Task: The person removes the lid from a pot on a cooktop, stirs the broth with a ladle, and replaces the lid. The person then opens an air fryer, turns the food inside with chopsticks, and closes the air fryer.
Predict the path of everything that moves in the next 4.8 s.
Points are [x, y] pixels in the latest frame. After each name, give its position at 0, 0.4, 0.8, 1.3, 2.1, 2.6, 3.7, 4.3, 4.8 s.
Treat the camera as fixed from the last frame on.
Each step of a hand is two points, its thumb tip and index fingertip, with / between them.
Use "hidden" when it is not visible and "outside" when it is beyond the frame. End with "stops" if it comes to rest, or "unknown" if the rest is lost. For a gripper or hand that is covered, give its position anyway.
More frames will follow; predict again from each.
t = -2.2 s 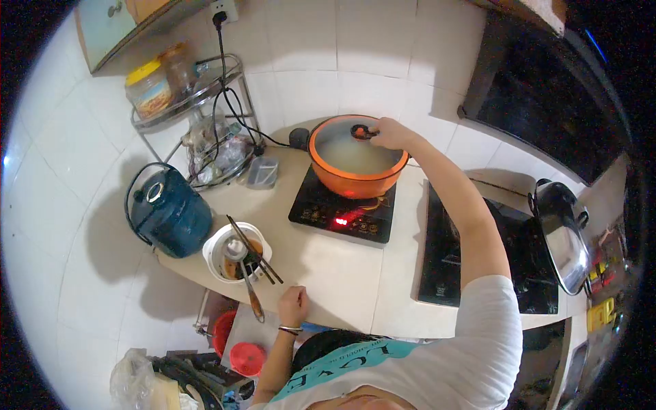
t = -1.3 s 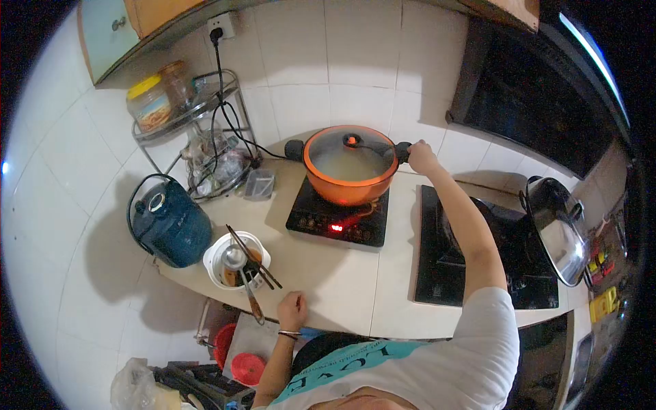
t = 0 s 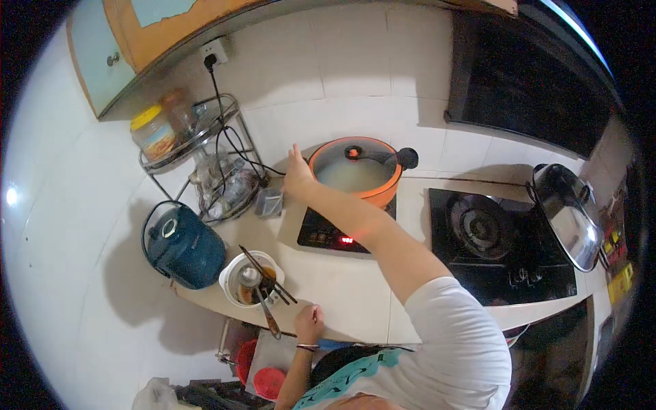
right hand: [285, 191]/[294, 176] [290, 186]/[290, 176] [285, 180]/[288, 167] [282, 159]/[287, 153] [299, 158]/[299, 152] [280, 149]/[284, 147] [454, 317]/[453, 319] [464, 318]/[466, 313] [473, 314]/[482, 300]

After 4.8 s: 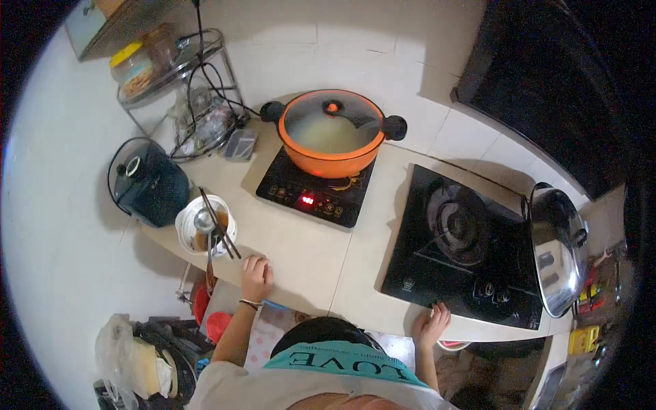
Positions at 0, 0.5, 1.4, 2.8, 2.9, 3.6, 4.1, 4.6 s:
left hand: [268, 272]/[266, 264] [301, 240]/[292, 220] [298, 212]/[287, 193] [299, 215]/[287, 194] [297, 218]/[285, 196] [276, 272]/[272, 260] [275, 274]/[274, 264] [276, 296]/[273, 287]
right hand: [424, 316]/[437, 305] [430, 319]/[436, 309] [431, 318]/[437, 310] [433, 316]/[435, 309] [433, 317]/[435, 309] [431, 317]/[435, 308] [432, 317]/[436, 308] [403, 317]/[414, 308]

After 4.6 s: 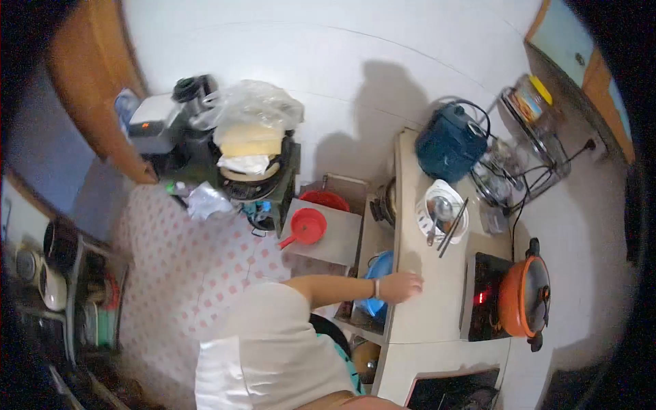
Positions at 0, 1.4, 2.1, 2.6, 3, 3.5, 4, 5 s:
pair of dark chopsticks: [453, 228] [492, 203] [122, 159] [156, 101] [154, 108] [146, 137] [141, 154] [144, 157]
browned meat pieces: hidden hidden hidden hidden hidden [149, 159] [134, 153] [136, 156]
left hand: [409, 297]/[417, 293] [170, 263]/[171, 266] [121, 160]/[126, 162] [154, 159]/[154, 160] [150, 168]/[151, 169] [137, 184]/[138, 186] [136, 193]/[138, 194] [138, 192]/[140, 194]
right hand: [409, 409]/outside [457, 247]/[454, 248] [129, 167]/[130, 165] [161, 99]/[163, 101] [159, 102]/[161, 104] [146, 131]/[148, 134] [140, 154]/[141, 152] [143, 157]/[146, 156]

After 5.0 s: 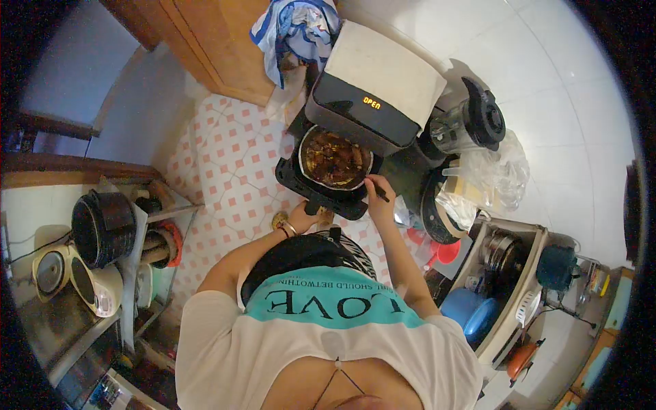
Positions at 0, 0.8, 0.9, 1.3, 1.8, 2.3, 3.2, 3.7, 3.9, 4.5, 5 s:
pair of dark chopsticks: [366, 179] [357, 186] [367, 181] [365, 185] [362, 184] [338, 193] [374, 185] [376, 185] [383, 181] [388, 178] [378, 179]
right hand: [367, 182]/[370, 178] [356, 192]/[362, 187] [364, 185]/[368, 180] [363, 189]/[366, 183] [363, 186]/[365, 183] [346, 209]/[344, 202] [379, 183]/[380, 182] [387, 183]/[389, 185] [398, 178]/[397, 182] [406, 172]/[402, 177] [388, 172]/[387, 176]

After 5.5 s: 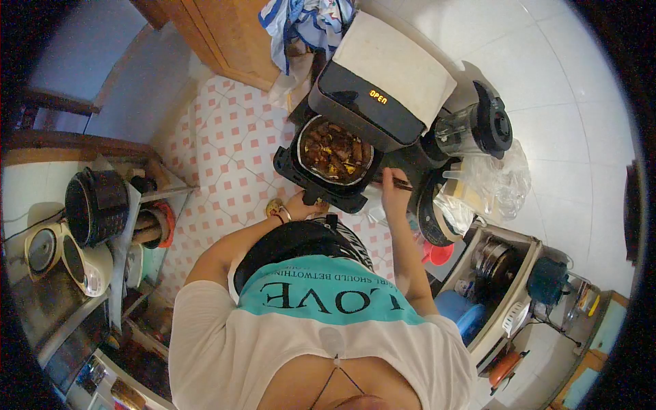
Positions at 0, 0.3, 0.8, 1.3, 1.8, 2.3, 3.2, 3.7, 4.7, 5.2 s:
pair of dark chopsticks: [377, 177] [381, 170] [384, 173] [382, 181] [384, 175] [387, 180] [373, 162] [370, 160] [377, 163] [355, 165]
right hand: [386, 170]/[387, 174] [393, 162]/[390, 169] [403, 166]/[399, 170] [389, 179]/[389, 180] [394, 175]/[391, 178] [401, 178]/[396, 183] [373, 164]/[373, 160] [370, 158]/[371, 155] [381, 159]/[382, 159] [349, 160]/[352, 155]

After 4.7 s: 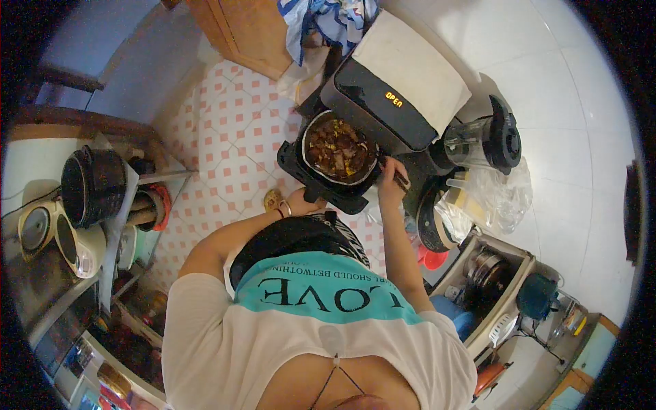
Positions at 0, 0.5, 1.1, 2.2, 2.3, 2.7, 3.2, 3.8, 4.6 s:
pair of dark chopsticks: [385, 165] [364, 166] [355, 162] [364, 168] [367, 166] [356, 162] [349, 165] [357, 166] [355, 161]
right hand: [390, 162]/[390, 161] [359, 161]/[362, 155] [351, 157]/[352, 153] [359, 167]/[361, 160] [364, 162]/[367, 156] [354, 159]/[355, 153] [346, 160]/[346, 154] [353, 161]/[355, 156] [351, 159]/[355, 155]

